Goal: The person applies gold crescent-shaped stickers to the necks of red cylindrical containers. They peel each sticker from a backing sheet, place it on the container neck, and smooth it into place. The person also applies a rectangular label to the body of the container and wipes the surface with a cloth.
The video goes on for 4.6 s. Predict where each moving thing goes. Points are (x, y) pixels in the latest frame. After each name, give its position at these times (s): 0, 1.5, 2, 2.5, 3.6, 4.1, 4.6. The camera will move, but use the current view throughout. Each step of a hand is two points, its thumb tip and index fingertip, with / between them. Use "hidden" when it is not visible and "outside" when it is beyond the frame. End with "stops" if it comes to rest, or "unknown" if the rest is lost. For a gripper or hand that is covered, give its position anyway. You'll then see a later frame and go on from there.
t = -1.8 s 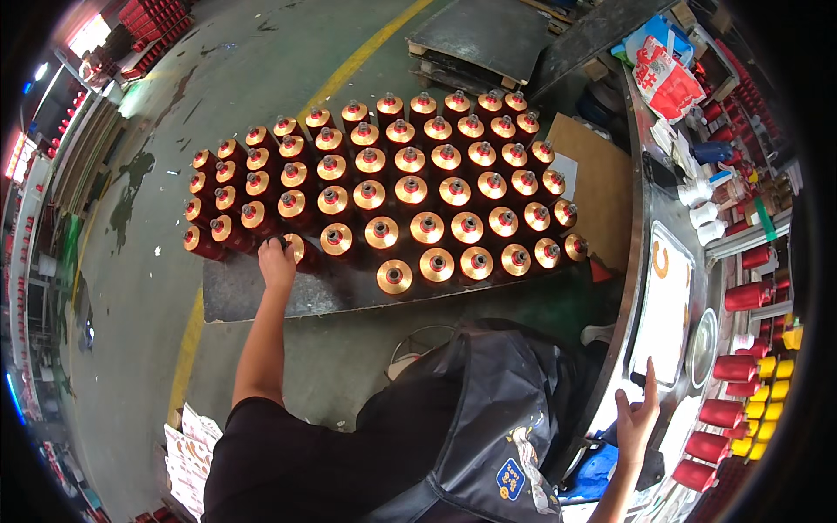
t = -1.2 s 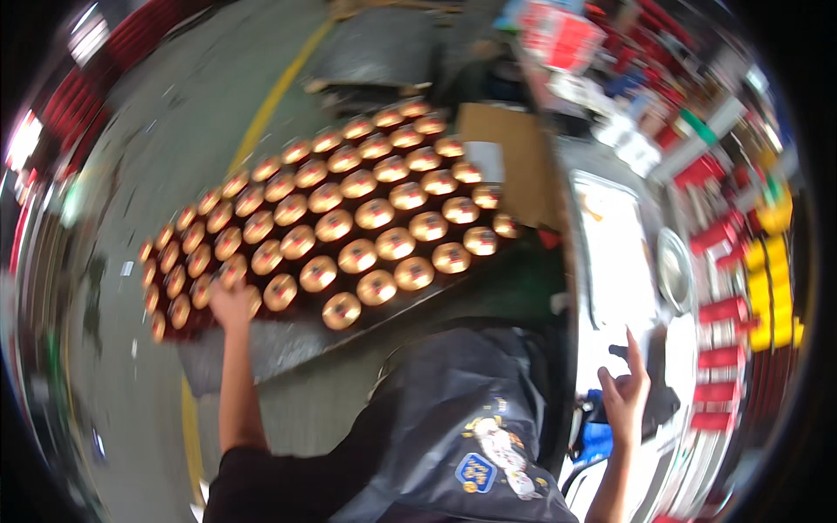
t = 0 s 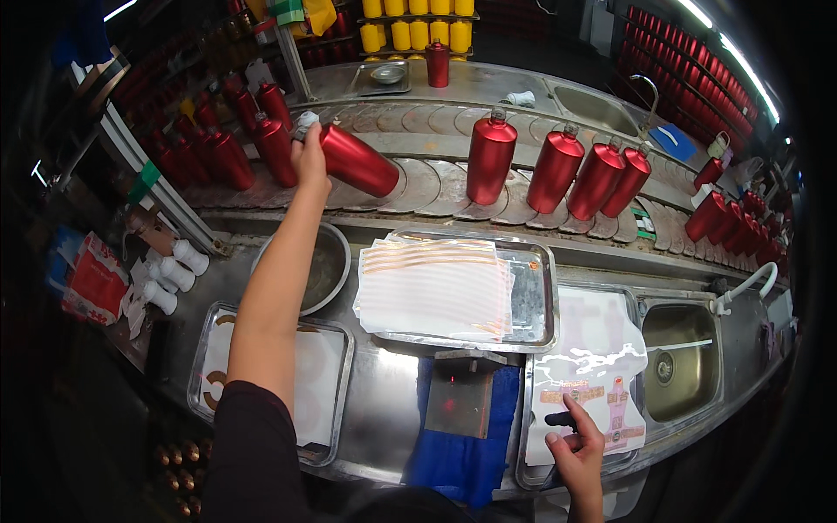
red bottle: (353, 160) (311, 403) stops
white translucent cover sheet: (294, 382) (294, 382) (294, 382) (294, 382) (294, 382) (242, 373) (221, 366)
left hand: (312, 119)/(316, 123) (220, 360)/(203, 352) (202, 337)/(202, 325) (201, 338)/(199, 326) (202, 337)/(200, 323) (204, 333)/(198, 322) (191, 319)/(187, 317)
right hand: (551, 443)/(567, 399) (381, 470)/(406, 387) (437, 453)/(465, 382) (430, 453)/(450, 383) (429, 448)/(447, 387) (431, 446)/(450, 387) (453, 376)/(471, 312)

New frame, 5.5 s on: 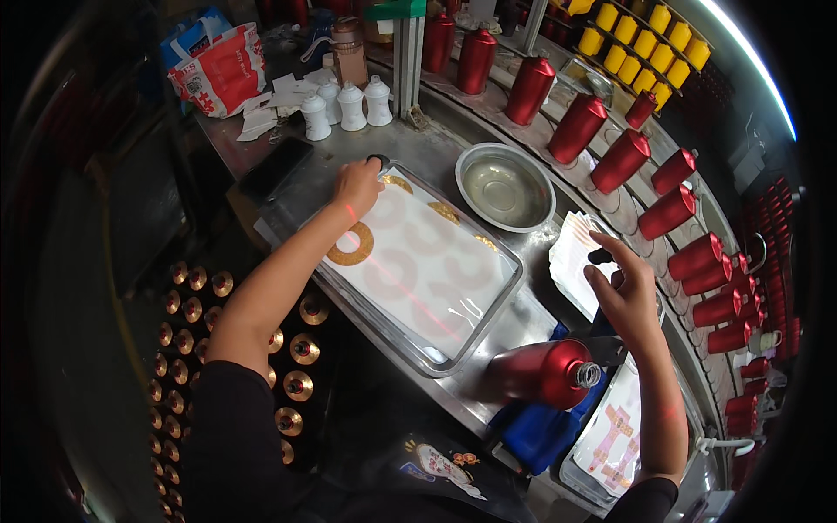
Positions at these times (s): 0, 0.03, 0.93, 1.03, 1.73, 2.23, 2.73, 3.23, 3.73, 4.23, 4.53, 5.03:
gold crescent sticker: (349, 243) (349, 243) (351, 243) (369, 198) (506, 158) (460, 161) (539, 188) (576, 429) (550, 414) (552, 388) stops
white translucent cover sheet: (421, 265) (422, 265) (420, 246) (448, 226) (673, 219) outside hidden hidden hidden hidden hidden hidden
dark blue scraper card: hidden hidden (508, 250) (536, 237) (739, 310) hidden outside (555, 508) (561, 475) (565, 439) hidden hidden
left hand: (379, 184)/(374, 175) (378, 184)/(374, 176) (403, 166)/(376, 130) (382, 168)/(330, 112) (491, 145)/(464, 129) (463, 169)/(467, 152) (559, 190)/(544, 169) (595, 433)/(616, 380) (526, 403)/(529, 385) (529, 362)/(528, 321) (544, 379)/(554, 330) (544, 384)/(557, 333)
right hand: (593, 275)/(596, 234) (593, 275)/(597, 235) (462, 210)/(464, 210) (493, 188)/(493, 187) (745, 232)/(737, 222) unknown

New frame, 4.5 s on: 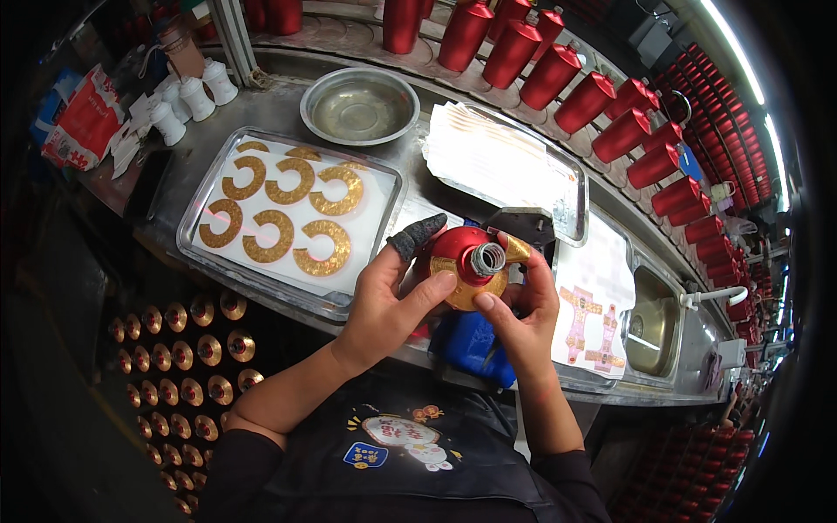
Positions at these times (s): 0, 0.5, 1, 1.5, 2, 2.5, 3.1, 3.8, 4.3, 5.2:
gold crescent sticker: (471, 288) (469, 289) (463, 292) (463, 292) (461, 292) (461, 291) (468, 290) (466, 290) (456, 274) (454, 292)
left hand: (449, 281)/(443, 224) (451, 287)/(447, 226) (448, 286)/(440, 228) (447, 282)/(443, 229) (451, 279)/(446, 227) (451, 263)/(454, 227) (463, 286)/(451, 227) (449, 317)/(435, 271) (463, 328)/(450, 301) (462, 337)/(454, 242)
right hand: (475, 295)/(501, 240) (484, 292)/(502, 241) (479, 290)/(491, 243) (483, 288)/(493, 243) (481, 285)/(491, 245) (480, 283)/(491, 246) (480, 282)/(494, 239) (479, 286)/(495, 243) (494, 263)/(491, 244) (484, 283)/(484, 249)

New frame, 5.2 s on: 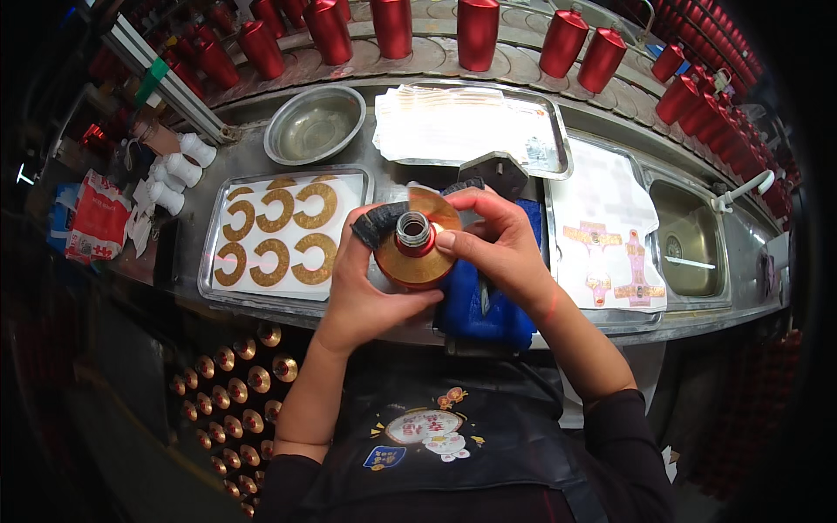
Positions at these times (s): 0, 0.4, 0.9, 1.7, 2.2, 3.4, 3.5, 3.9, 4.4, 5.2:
red bottle: (415, 246) (411, 257) (409, 264) (414, 265) (417, 263) (425, 261) (431, 258) (414, 271) stops
gold crescent sticker: (416, 261) (412, 273) (410, 281) (419, 284) (418, 278) (399, 284) (414, 283) (681, 285) hidden hidden
dark blue scraper card: (484, 299) (481, 311) (474, 308) (495, 311) (489, 326) hidden hidden hidden hidden hidden
left hand: (441, 305)/(406, 214) (427, 309)/(400, 214) (396, 280)/(405, 225) (360, 258)/(387, 217) (426, 321)/(401, 221) (465, 315)/(408, 215) (469, 310)/(405, 214) (329, 269)/(306, 252) (238, 264)/(229, 242) (238, 261)/(235, 242)
right hand: (438, 244)/(434, 211) (438, 254)/(438, 224) (432, 288)/(439, 238) (463, 251)/(446, 226) (442, 280)/(449, 226) (438, 314)/(441, 309) (455, 310)/(459, 304) (706, 297)/(695, 289) (688, 403)/(684, 409) (676, 392)/(674, 398)

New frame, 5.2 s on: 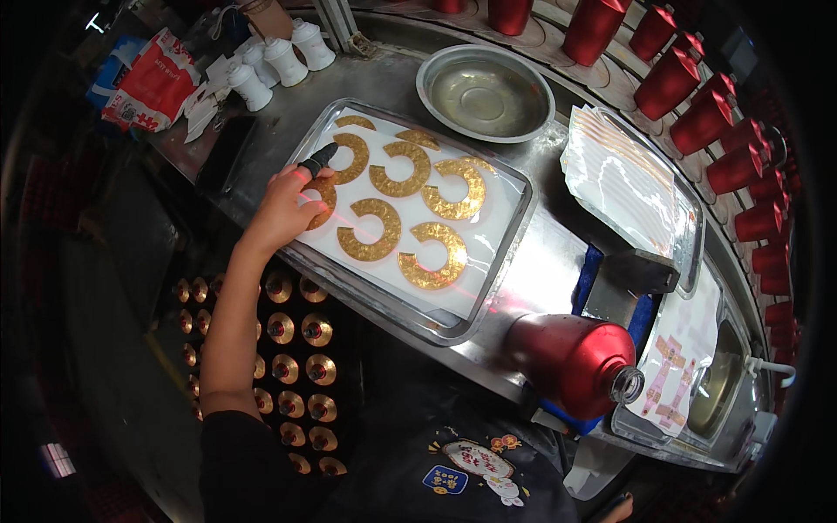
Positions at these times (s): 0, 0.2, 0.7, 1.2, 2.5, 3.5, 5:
gold crescent sticker: hidden hidden hidden (644, 496) (617, 480) (606, 476) (527, 470)
dark blue scraper card: hidden hidden (630, 515) (615, 519) outside hidden hidden
left hand: (320, 203)/(324, 177) (315, 202)/(318, 179) (350, 191)/(348, 173) (333, 154)/(340, 135) (615, 470)/(647, 416) (597, 475)/(640, 439) (496, 475)/(524, 439)
right hand: (630, 493)/(625, 496) (633, 489)/(630, 491) (653, 508)/(653, 506) (649, 513)/(651, 506) (614, 492)/(626, 483) (629, 480)/(632, 471) (551, 478)/(570, 445)

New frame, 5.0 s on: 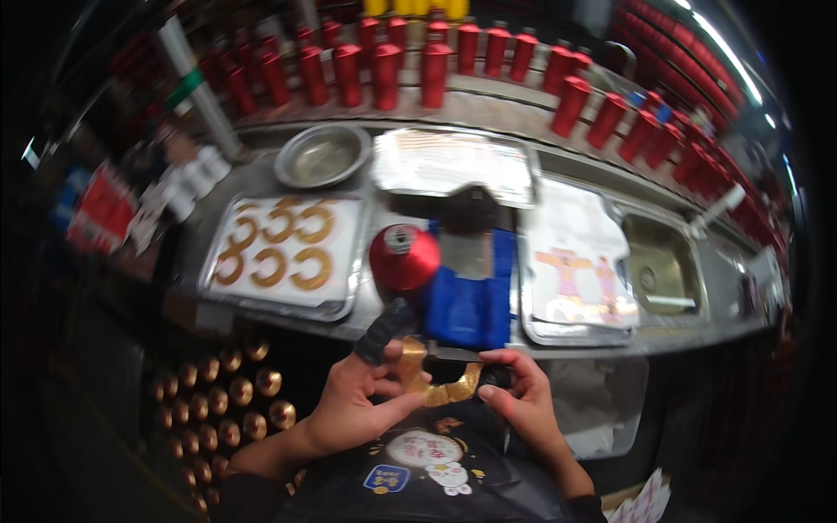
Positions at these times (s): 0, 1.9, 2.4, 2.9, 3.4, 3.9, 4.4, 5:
gold crescent sticker: (439, 386) (238, 269) stops
dark blue scraper card: hidden hidden hidden hidden (510, 277) (491, 208) (385, 210) (352, 221)
left hand: (414, 402)/(408, 350) (237, 282)/(217, 276) (269, 289)/(254, 286) (287, 287)/(279, 279) (280, 270)/(273, 267) (241, 226)/(241, 215) (237, 233)/(237, 221) (231, 223)/(230, 222)
right hand: (482, 394)/(481, 359) (372, 362)/(357, 340) (373, 364)/(357, 342) (395, 371)/(376, 353) (521, 276)/(520, 256) (465, 165)/(448, 154) (350, 191)/(333, 186) (312, 211)/(302, 210)

